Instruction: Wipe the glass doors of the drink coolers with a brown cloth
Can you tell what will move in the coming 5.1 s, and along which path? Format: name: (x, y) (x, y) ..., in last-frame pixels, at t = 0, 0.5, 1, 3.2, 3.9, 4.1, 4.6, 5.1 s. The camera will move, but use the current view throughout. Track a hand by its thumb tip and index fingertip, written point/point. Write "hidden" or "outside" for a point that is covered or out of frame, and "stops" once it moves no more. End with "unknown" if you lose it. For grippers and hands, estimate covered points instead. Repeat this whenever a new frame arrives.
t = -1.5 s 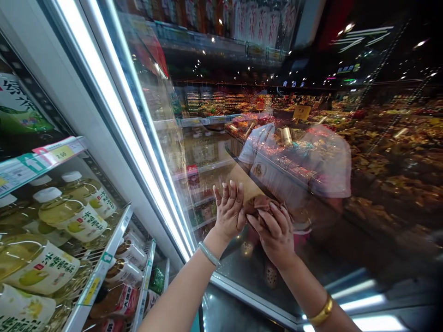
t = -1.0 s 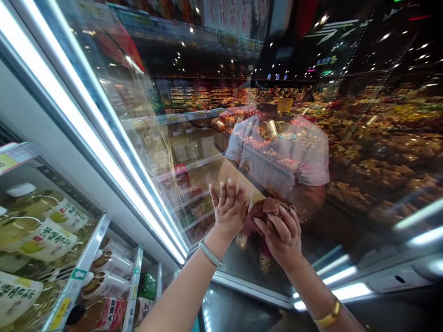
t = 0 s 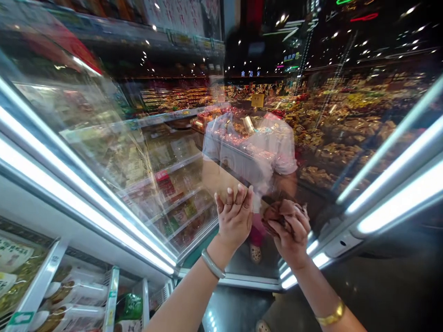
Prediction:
brown cloth: (284, 216) (308, 224) (309, 235) (266, 247) (249, 209) (243, 195) (232, 186) (218, 175)
left hand: (250, 207)/(253, 192) (266, 215)/(273, 199) (277, 237)/(284, 220) (235, 245)/(235, 228) (216, 215)/(211, 199) (215, 188)/(209, 167) (213, 175)/(207, 157) (192, 171)/(183, 152)
right hand: (273, 219)/(270, 221) (293, 226)/(292, 224) (296, 239)/(294, 237) (247, 245)/(248, 241) unknown

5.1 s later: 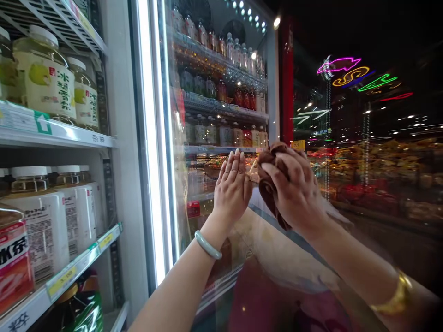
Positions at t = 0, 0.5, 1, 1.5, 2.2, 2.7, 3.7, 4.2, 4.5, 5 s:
brown cloth: (278, 180) (257, 175) (236, 174) (209, 168) (194, 170) (187, 182) (228, 196) (246, 204) (254, 206) (271, 206)
left hand: (247, 179)/(246, 155) (230, 181)/(228, 160) (215, 182)/(214, 163) (207, 185)/(200, 162) (198, 175)/(198, 167) (198, 185)/(193, 178) (231, 199)/(231, 190) (253, 213)/(253, 203) (266, 219)/(268, 208) (283, 221)/(287, 209)
right hand: (265, 180)/(260, 166) (248, 176)/(239, 163) (227, 175)/(218, 169) (207, 174)/(200, 156) (216, 189)/(211, 167) (219, 186)/(210, 166) (242, 202)/(239, 180) (279, 212)/(275, 189) (296, 221)/(294, 197) (318, 229)/(315, 205)

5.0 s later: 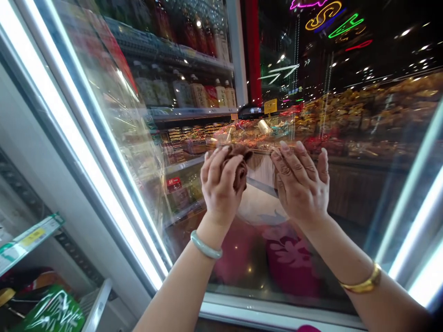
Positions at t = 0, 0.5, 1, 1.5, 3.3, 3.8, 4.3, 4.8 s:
brown cloth: (233, 164) (248, 171) (273, 171) (291, 174) (388, 191) (358, 200) (334, 208) (302, 206)
left hand: (246, 176)/(247, 163) (262, 179)/(262, 165) (283, 182)/(285, 168) (304, 183)/(308, 169) (379, 268)/(346, 200) (337, 248)/(305, 204) (285, 223)/(282, 202) (261, 219)/(254, 199)
right hand: (277, 176)/(272, 154) (296, 179)/(293, 158) (313, 185)/(313, 165) (323, 186)/(327, 163) (350, 198)/(379, 179) unknown

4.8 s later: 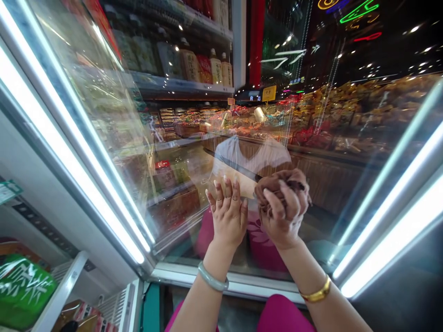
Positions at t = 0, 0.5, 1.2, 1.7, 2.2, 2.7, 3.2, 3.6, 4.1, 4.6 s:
brown cloth: (282, 192) (254, 193) (238, 195) (219, 191) (194, 190) (178, 192) (183, 208) (195, 215) (226, 222) (241, 224)
left hand: (243, 202)/(237, 183) (224, 203)/(220, 183) (200, 206)/(195, 186) (193, 209)/(190, 189) (183, 206)/(174, 191) (164, 212)/(158, 194) (173, 229)/(168, 213) (183, 236)/(178, 219) (198, 240)/(194, 223) (216, 246)/(213, 227)
right hand: (264, 203)/(268, 197) (245, 205)/(241, 199) (224, 208)/(217, 201) (207, 207)/(200, 198) (187, 208)/(178, 200) (170, 212)/(163, 204) (178, 231)/(171, 223) (191, 235)/(182, 226) (220, 235)/(208, 225) (233, 237)/(224, 226)

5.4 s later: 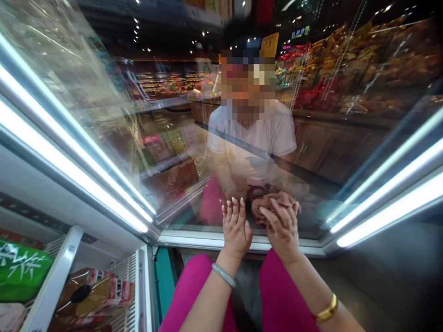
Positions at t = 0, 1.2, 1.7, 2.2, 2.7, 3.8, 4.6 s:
brown cloth: (275, 208) (311, 225) (308, 230) (301, 220) (281, 206) (235, 208) (219, 195)
left hand: (243, 219)/(241, 200) (286, 234)/(292, 211) (273, 227)/(279, 212) (255, 221)/(256, 206) (244, 214)/(244, 200) (218, 212)/(211, 198) (207, 215)/(201, 201)
right hand: (265, 214)/(258, 208) (304, 232)/(306, 221) (298, 236)/(296, 223) (291, 230)/(288, 216) (272, 219)/(266, 207) (232, 218)/(222, 213) (212, 210)/(202, 201)

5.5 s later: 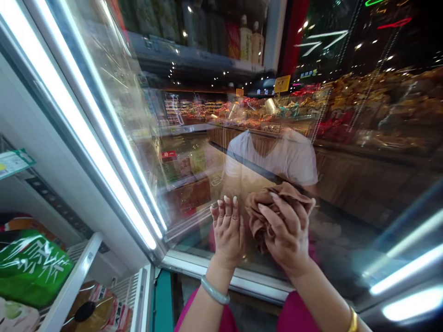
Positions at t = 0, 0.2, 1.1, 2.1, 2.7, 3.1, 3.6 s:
brown cloth: (277, 212) (275, 220) (280, 173) (369, 103) outside outside hidden
left hand: (239, 223)/(236, 206) (251, 220)/(244, 200) (258, 180)/(247, 147) (331, 134)/(347, 74) unknown
right hand: (262, 226)/(256, 216) (265, 225)/(259, 217) (261, 185)/(259, 172) (320, 145)/(338, 109) unknown

